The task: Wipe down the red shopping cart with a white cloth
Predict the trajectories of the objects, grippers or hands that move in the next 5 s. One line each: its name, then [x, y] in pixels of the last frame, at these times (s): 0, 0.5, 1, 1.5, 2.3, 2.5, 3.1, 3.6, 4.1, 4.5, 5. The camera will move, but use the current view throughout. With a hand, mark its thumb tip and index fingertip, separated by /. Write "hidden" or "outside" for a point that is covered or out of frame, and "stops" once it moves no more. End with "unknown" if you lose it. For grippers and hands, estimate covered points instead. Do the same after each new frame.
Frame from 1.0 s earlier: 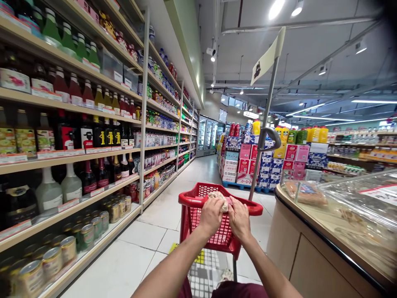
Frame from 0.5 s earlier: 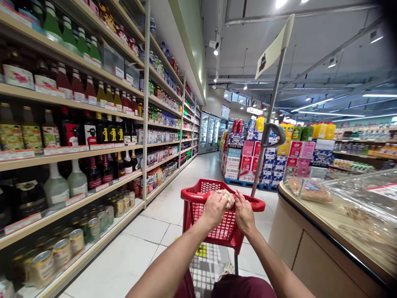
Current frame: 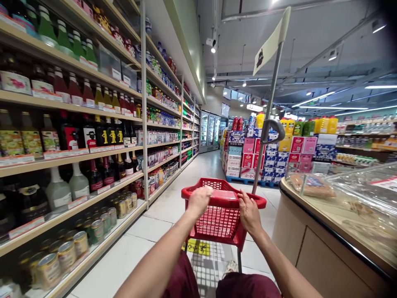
red shopping cart: [219, 214] [219, 215] [218, 215] [217, 213] [215, 211] [216, 210] [217, 210] [217, 210] [215, 209] [215, 211] [212, 209]
white cloth: [207, 190] [203, 193] [200, 191] [201, 194] [243, 194] [224, 193] [250, 193] [235, 190] [221, 192] [215, 191] [225, 191]
left hand: [210, 195]/[213, 193] [207, 195]/[210, 192] [201, 194]/[204, 190] [200, 210]/[197, 192] [203, 206]/[200, 192] [201, 206]/[199, 191] [202, 207]/[202, 191] [202, 206]/[201, 190] [197, 208]/[199, 191] [196, 206]/[196, 190] [195, 200]/[195, 191]
right hand: [240, 201]/[238, 190] [248, 204]/[247, 194] [238, 202]/[236, 192] [203, 197]/[203, 189] [243, 194]/[238, 193] [228, 194]/[224, 191] [248, 196]/[243, 190] [238, 189]/[237, 182] [224, 193]/[220, 190] [219, 193]/[216, 190] [227, 192]/[224, 188]

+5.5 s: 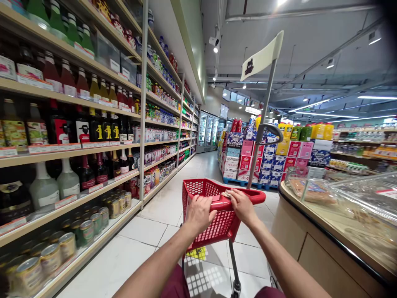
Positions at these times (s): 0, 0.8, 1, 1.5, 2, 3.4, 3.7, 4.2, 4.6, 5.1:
red shopping cart: [214, 213] [210, 220] [207, 221] [211, 220] stops
white cloth: [227, 194] [236, 207] [256, 208] [251, 207] [245, 209] [240, 215] [234, 224] [233, 224] [238, 227] [230, 232]
left hand: [215, 211]/[210, 198] [221, 230]/[219, 208] [209, 233]/[209, 210] [223, 240]/[221, 215] [223, 243]/[222, 215] [234, 221]/[230, 207] [224, 219]/[228, 217] [228, 228]/[230, 215] [237, 225]/[231, 222] [236, 227]/[231, 228]
right hand: [230, 196]/[225, 192] [241, 209]/[237, 209] [252, 208]/[248, 206] [253, 208]/[249, 206] [249, 216]/[245, 203] [245, 218]/[240, 215] [238, 221]/[235, 218] [230, 229]/[227, 222] [238, 227]/[238, 219] [237, 248]/[232, 228]

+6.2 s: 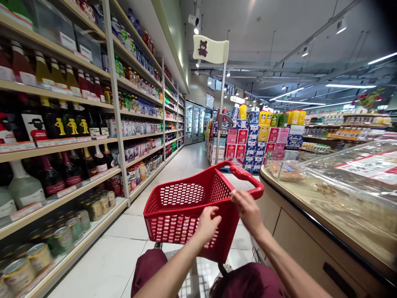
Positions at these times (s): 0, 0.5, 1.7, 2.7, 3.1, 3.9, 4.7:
white cloth: [233, 195] [246, 192] hidden [184, 207] [199, 207] [226, 214] [223, 193]
left hand: [219, 218]/[219, 210] [188, 229]/[189, 207] [145, 250]/[148, 225] [162, 240]/[166, 217] [176, 238]/[183, 215] [191, 232]/[198, 211] [191, 232]/[195, 210]
right hand: [239, 202]/[234, 195] [249, 212]/[240, 202] [177, 233]/[169, 232] [185, 228]/[177, 223] [201, 228]/[193, 223] [231, 222]/[222, 217] [232, 198]/[223, 195]

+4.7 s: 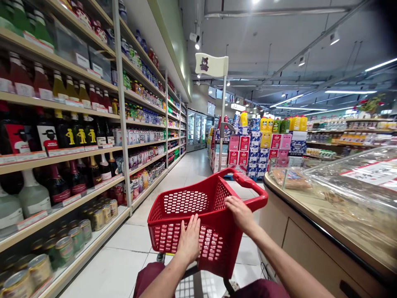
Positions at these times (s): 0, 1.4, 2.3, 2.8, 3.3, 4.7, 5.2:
red shopping cart: [200, 220] [200, 220] [200, 215] [199, 212] [206, 211] stops
white cloth: [227, 200] [238, 194] hidden hidden [203, 212] [188, 212] [184, 211]
left hand: [196, 242]/[199, 219] [186, 242]/[188, 217] [183, 242]/[187, 215] [220, 212]/[221, 201] [195, 218]/[203, 209] [188, 218]/[192, 210] [182, 218]/[186, 209]
right hand: [237, 206]/[227, 202] [236, 202]/[228, 196] [226, 203]/[219, 200] [212, 205]/[216, 192] [221, 209]/[221, 203] [222, 210]/[220, 206] [222, 210]/[219, 206]

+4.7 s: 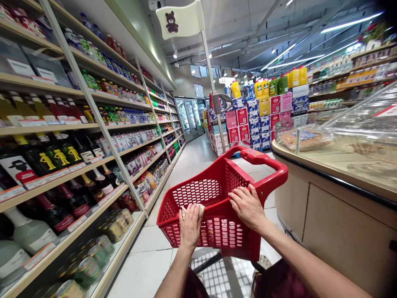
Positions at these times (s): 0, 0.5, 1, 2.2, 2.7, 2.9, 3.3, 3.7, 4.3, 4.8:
white cloth: [195, 210] [191, 210] [199, 210] [230, 199] [232, 198] [233, 202] [236, 211] [212, 185] [232, 194] [236, 197]
left hand: [196, 217]/[199, 207] [190, 218]/[192, 207] [190, 220]/[195, 206] [229, 205]/[228, 192] [236, 203]/[231, 192] [234, 200]/[232, 192] [232, 200]/[235, 197] [208, 182]/[208, 178] [241, 198]/[240, 191] [245, 197]/[242, 190]
right hand: [232, 199]/[229, 195] [232, 200]/[228, 195] [234, 204]/[230, 199] [246, 195]/[242, 188] [253, 191]/[249, 183] [252, 190]/[248, 183] [254, 192]/[248, 184] [254, 191]/[249, 184] [253, 190]/[248, 183] [254, 189]/[249, 181]

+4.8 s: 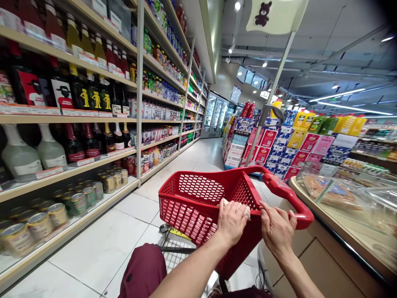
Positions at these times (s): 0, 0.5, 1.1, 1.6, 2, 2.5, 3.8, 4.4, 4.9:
red shopping cart: [217, 212] [216, 210] [214, 208] [217, 209] [222, 211] [225, 210] [223, 207] stops
white cloth: [238, 209] [232, 208] [190, 198] [185, 199] [179, 197] [192, 201] [212, 203] [242, 208] [257, 209]
left hand: [247, 214]/[247, 206] [228, 214]/[233, 204] [191, 201]/[195, 194] [179, 202]/[184, 195] [174, 201]/[179, 195] [193, 205]/[198, 198] [211, 208]/[216, 200] [236, 212]/[243, 204] [253, 214]/[260, 206]
right hand: [263, 212]/[259, 201] [246, 209]/[243, 202] [228, 211]/[226, 204] [233, 217]/[229, 208] [239, 216]/[235, 209] [242, 217]/[238, 208] [268, 211]/[262, 205] [272, 214]/[264, 203] [284, 217]/[276, 205]

